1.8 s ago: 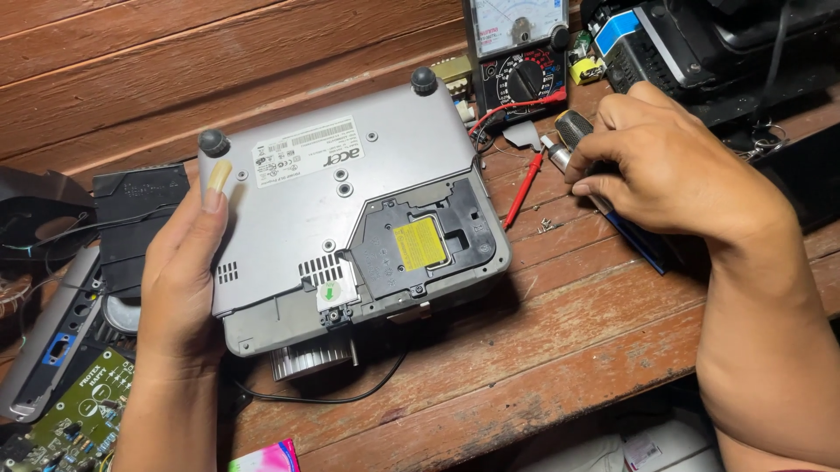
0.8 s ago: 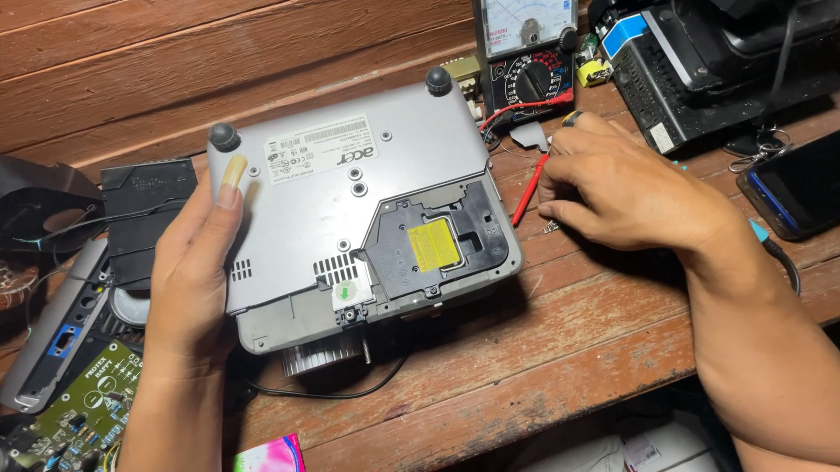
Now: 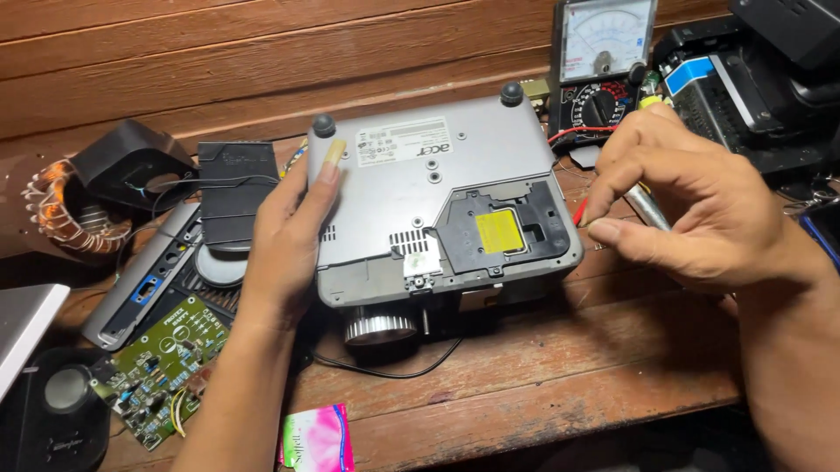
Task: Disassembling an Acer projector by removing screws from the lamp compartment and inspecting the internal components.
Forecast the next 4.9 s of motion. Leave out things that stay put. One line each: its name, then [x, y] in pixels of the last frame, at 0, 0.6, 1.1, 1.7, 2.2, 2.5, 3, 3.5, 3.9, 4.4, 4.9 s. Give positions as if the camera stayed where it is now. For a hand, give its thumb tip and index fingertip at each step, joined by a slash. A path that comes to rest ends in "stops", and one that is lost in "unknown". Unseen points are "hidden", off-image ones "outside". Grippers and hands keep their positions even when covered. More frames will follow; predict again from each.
small silver screw: [583, 226] [477, 254] stops
right hand: [592, 229]/[588, 218] [486, 255]/[486, 252] [483, 251]/[480, 242] [493, 258]/[482, 246] [506, 255]/[488, 239] [500, 268]/[480, 253] [524, 272]/[497, 242] [627, 138]/[627, 141] [627, 224]/[622, 213] [597, 260]/[605, 235] [623, 209]/[619, 219]

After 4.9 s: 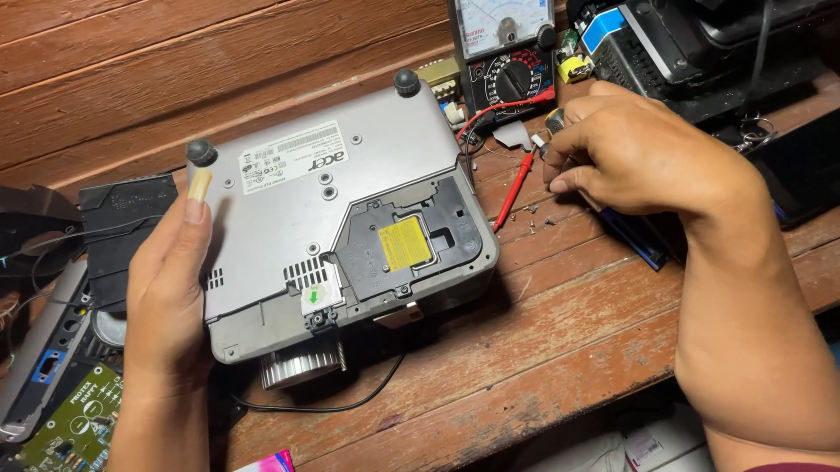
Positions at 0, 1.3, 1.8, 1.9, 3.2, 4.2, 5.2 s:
small silver screw: hidden hidden hidden [530, 229] [376, 217] [379, 233] [370, 244]
right hand: [558, 185]/[556, 195] [539, 232]/[535, 220] [539, 228]/[537, 226] [539, 228]/[539, 226] [382, 222]/[377, 216] [386, 233]/[379, 225] [377, 244]/[370, 239]

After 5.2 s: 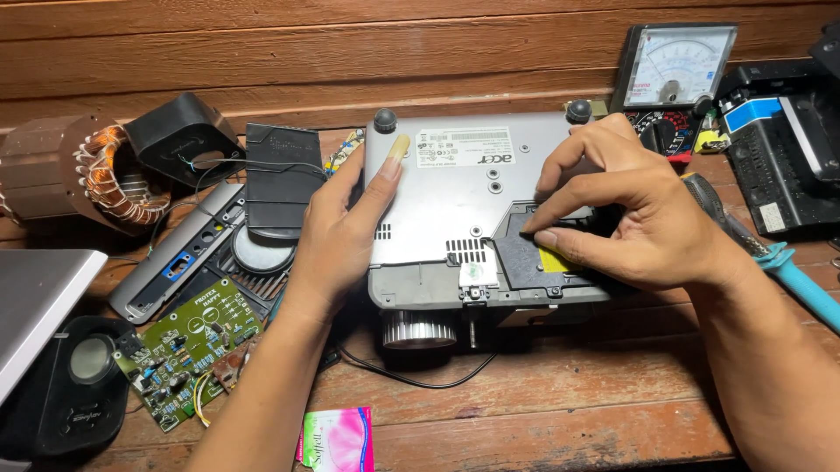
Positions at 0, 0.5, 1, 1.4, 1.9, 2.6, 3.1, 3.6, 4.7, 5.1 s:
black and yellow screwdriver: hidden hidden [718, 226] [718, 226] [718, 226] [709, 205] [718, 232] stops
left hand: [396, 164]/[402, 135] [397, 165]/[402, 136] [400, 163]/[404, 136] [384, 167]/[354, 132] [386, 168]/[361, 134] [385, 169]/[360, 124] [389, 171]/[372, 130] [386, 168]/[372, 130] [405, 184]/[418, 148] [408, 181]/[417, 150]
right hand: [534, 235]/[529, 229] [541, 236]/[542, 243] [705, 129]/[697, 128] [725, 202]/[736, 197] [707, 246]/[735, 210] [694, 223]/[713, 174] [733, 214]/[749, 167] [766, 224]/[770, 198] [618, 214]/[617, 191] [626, 217]/[617, 196]

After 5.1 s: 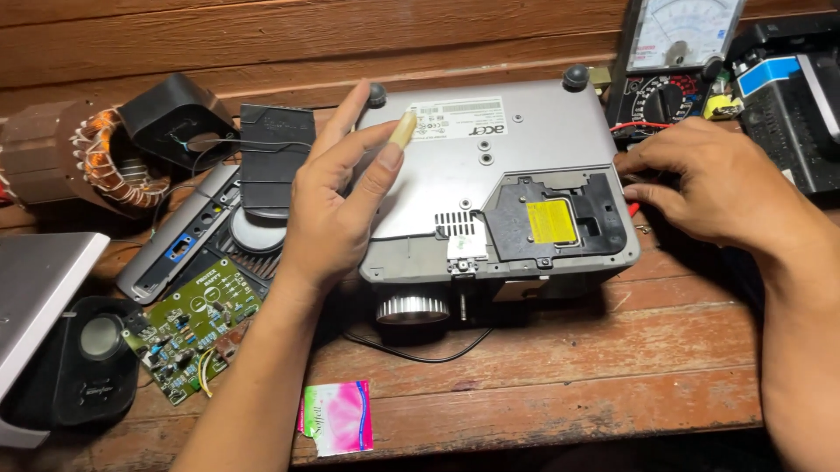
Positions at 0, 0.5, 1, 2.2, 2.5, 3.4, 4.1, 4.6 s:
thin silver precision screwdriver: hidden hidden hidden hidden hidden [606, 87] [575, 133] [575, 137]
black and yellow screwdriver: [727, 200] [727, 200] [727, 200] [710, 157] [709, 162] hidden [753, 194] [753, 194]
left hand: [394, 153]/[405, 121] [393, 147]/[407, 128] [384, 144]/[396, 134] [393, 151]/[409, 131] [397, 151]/[409, 123] [407, 159]/[414, 127] [488, 288]/[512, 236] [492, 286]/[512, 235]
right hand: [631, 189]/[621, 166] [768, 151]/[768, 133] [740, 190]/[751, 157] [718, 192]/[716, 201] [719, 177]/[726, 173] [622, 75]/[643, 44] [572, 121]/[625, 59] [569, 127]/[622, 66]

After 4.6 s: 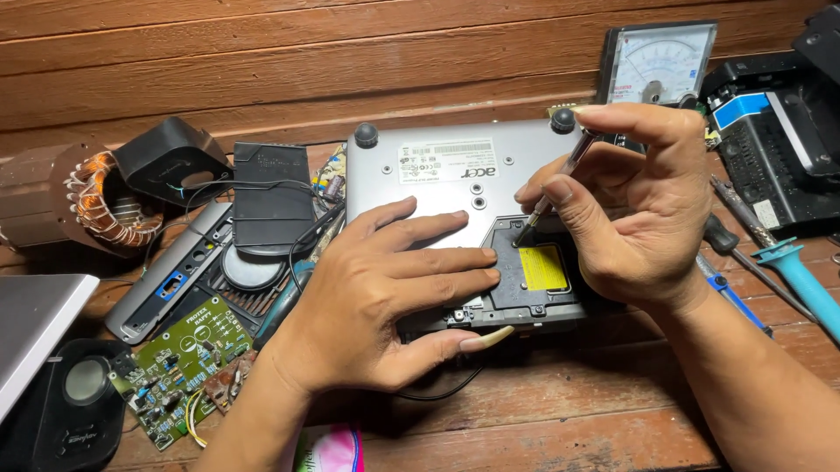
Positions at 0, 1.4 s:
right hand: [548, 176]/[595, 121] [519, 195]/[578, 124]

